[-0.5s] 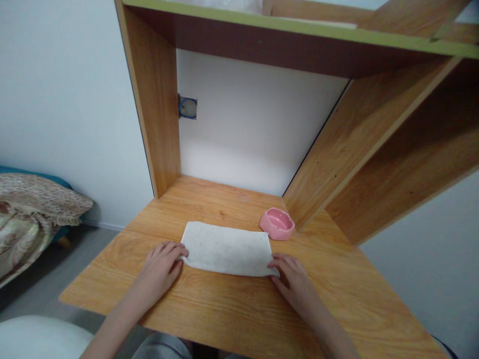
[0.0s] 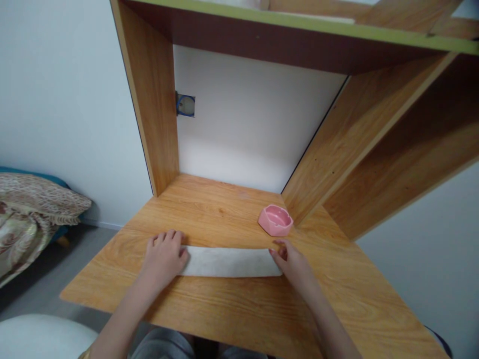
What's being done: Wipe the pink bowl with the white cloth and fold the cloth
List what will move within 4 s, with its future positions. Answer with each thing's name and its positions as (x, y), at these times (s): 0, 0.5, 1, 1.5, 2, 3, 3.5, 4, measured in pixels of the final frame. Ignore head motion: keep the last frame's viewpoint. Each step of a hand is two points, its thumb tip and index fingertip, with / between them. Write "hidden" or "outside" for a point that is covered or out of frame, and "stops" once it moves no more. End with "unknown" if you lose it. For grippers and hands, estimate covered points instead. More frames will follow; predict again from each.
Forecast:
white cloth: (230, 262) (234, 264) (201, 263) (199, 261) (230, 255) (280, 246) stops
left hand: (182, 248)/(184, 242) (228, 266)/(231, 258) (175, 263)/(178, 254) (162, 260)/(163, 256) (198, 256)/(194, 255) (219, 227)/(216, 234) stops
right hand: (273, 249)/(274, 247) (269, 252)/(277, 255) (205, 236)/(202, 224) (220, 239)/(226, 248) unknown

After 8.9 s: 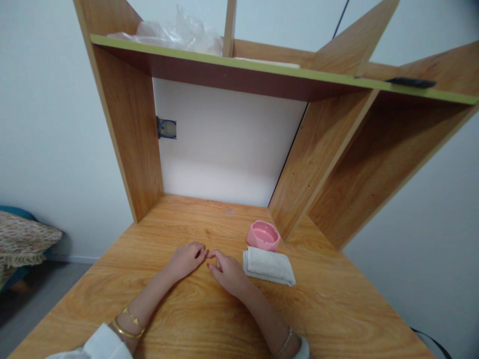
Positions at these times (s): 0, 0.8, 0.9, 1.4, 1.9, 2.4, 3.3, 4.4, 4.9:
white cloth: (269, 265) (269, 265) (269, 265) (269, 265) (269, 265) (269, 265) (269, 265) (212, 243) (178, 256)
pink bowl: (263, 234) (263, 234) (263, 234) (262, 234) (219, 248) (192, 230) (181, 227) stops
left hand: (205, 253)/(202, 261) (206, 252)/(202, 260) (206, 251)/(202, 260) (206, 252)/(202, 260) (207, 239)/(208, 233) (182, 225)/(186, 230) (172, 222)/(171, 226) (228, 317)/(231, 320) unknown
right hand: (211, 266)/(207, 260) (257, 226)/(258, 221) (269, 227)/(278, 224) (278, 236)/(275, 237) (237, 244)/(231, 241) (220, 242)/(221, 242) (217, 250)/(216, 249) (220, 249)/(218, 244) (151, 267)/(151, 266)

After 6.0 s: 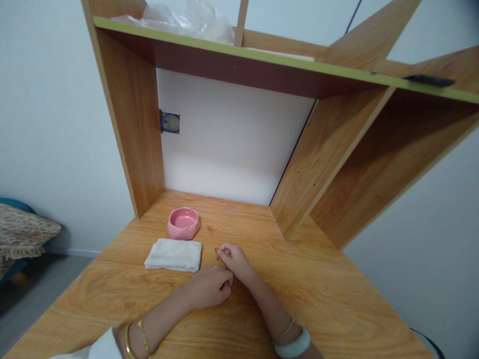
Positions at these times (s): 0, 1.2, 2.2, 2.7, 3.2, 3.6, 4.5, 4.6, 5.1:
white cloth: (174, 255) (174, 255) (174, 255) (174, 255) (174, 255) (197, 259) (248, 226) (254, 219) (266, 228)
pink bowl: (183, 223) (183, 223) (183, 223) (183, 223) (183, 223) (183, 223) (184, 223) (189, 225) (215, 234)
left hand: (224, 286)/(227, 293) (224, 286)/(227, 295) (224, 285)/(226, 295) (224, 285)/(227, 295) (217, 279)/(221, 286) (198, 238)/(204, 238) (179, 221)/(173, 218) unknown
right hand: (216, 249)/(218, 260) (217, 252)/(217, 259) (217, 252)/(216, 259) (218, 253)/(216, 259) (193, 242)/(191, 236) (206, 250)/(206, 250) (265, 224)/(261, 224) (272, 215)/(269, 215) (263, 204)/(260, 201)

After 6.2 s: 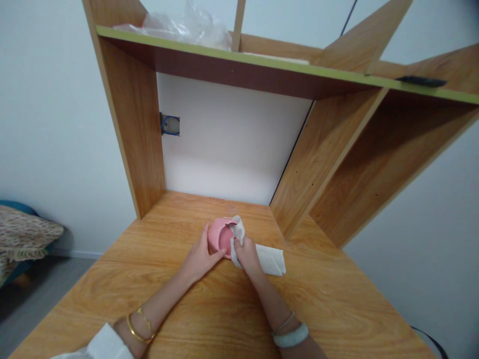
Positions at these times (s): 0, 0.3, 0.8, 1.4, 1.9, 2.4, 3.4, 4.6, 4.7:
white cloth: (258, 255) (240, 249) (237, 254) (238, 255) (240, 257) (239, 259) (241, 258) (236, 259) (236, 259)
pink bowl: (222, 237) (221, 242) (221, 239) (223, 240) (223, 247) (222, 243) (224, 244) (219, 247) (220, 244)
left hand: (223, 246)/(209, 221) (218, 247)/(216, 223) (222, 248)/(210, 220) (224, 252)/(213, 219) (220, 261)/(222, 227) (218, 254)/(215, 224) (222, 255)/(215, 222) (214, 254)/(216, 223) (218, 251)/(212, 220)

